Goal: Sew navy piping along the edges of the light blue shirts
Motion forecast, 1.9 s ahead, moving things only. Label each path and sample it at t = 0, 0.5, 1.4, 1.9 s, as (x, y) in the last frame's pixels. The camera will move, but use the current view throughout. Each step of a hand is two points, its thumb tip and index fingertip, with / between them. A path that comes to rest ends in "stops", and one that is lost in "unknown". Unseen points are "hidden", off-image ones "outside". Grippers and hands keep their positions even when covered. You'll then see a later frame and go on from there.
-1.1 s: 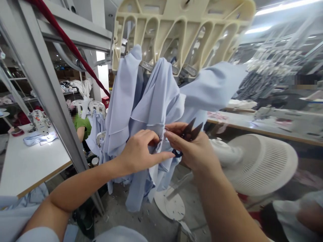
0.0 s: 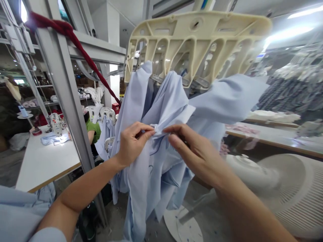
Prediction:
small black thread snips: (183, 140) (179, 137) (161, 133) (160, 134)
left hand: (155, 131)/(155, 132) (151, 136)/(156, 138) (149, 134)/(148, 136) (150, 136)/(151, 139)
right hand: (168, 135)/(164, 135) (165, 139)/(164, 133) (161, 137)/(164, 136) (160, 136)/(162, 135)

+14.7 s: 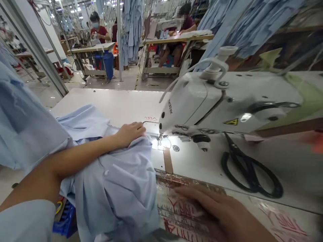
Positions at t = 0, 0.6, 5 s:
light blue shirt: (114, 171) (122, 174) (126, 163)
small black thread snips: (150, 178) (184, 174) hidden
left hand: (147, 137)/(144, 136) (161, 170)/(162, 155) (156, 147)/(159, 147)
right hand: (196, 204)/(175, 191) (192, 172)/(168, 158) unknown

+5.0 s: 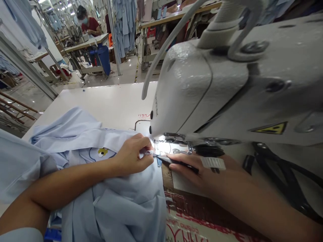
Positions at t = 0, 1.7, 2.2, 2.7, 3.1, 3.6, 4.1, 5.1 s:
light blue shirt: (106, 182) (109, 183) (120, 200) (102, 203) (106, 199) (111, 174) (111, 176) (109, 176)
small black thread snips: hidden (176, 159) (186, 204) outside outside (140, 225) (143, 220) (140, 211)
left hand: (148, 154)/(151, 153) (144, 128)/(151, 130) (121, 199)/(131, 174) outside/(126, 217) (126, 200)/(125, 194) (137, 193)/(135, 191) (138, 192)/(135, 188) (135, 189)/(131, 186)

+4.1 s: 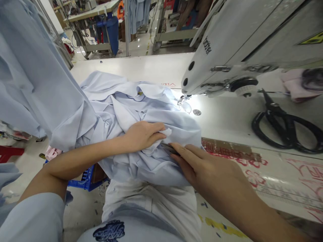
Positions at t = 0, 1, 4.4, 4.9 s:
light blue shirt: (139, 128) (139, 126) (149, 138) (147, 124)
small black thread snips: (172, 150) (169, 145) hidden (230, 149)
right hand: (175, 155)/(172, 144) (172, 150)/(170, 141) outside/(241, 201) (210, 148)/(194, 151)

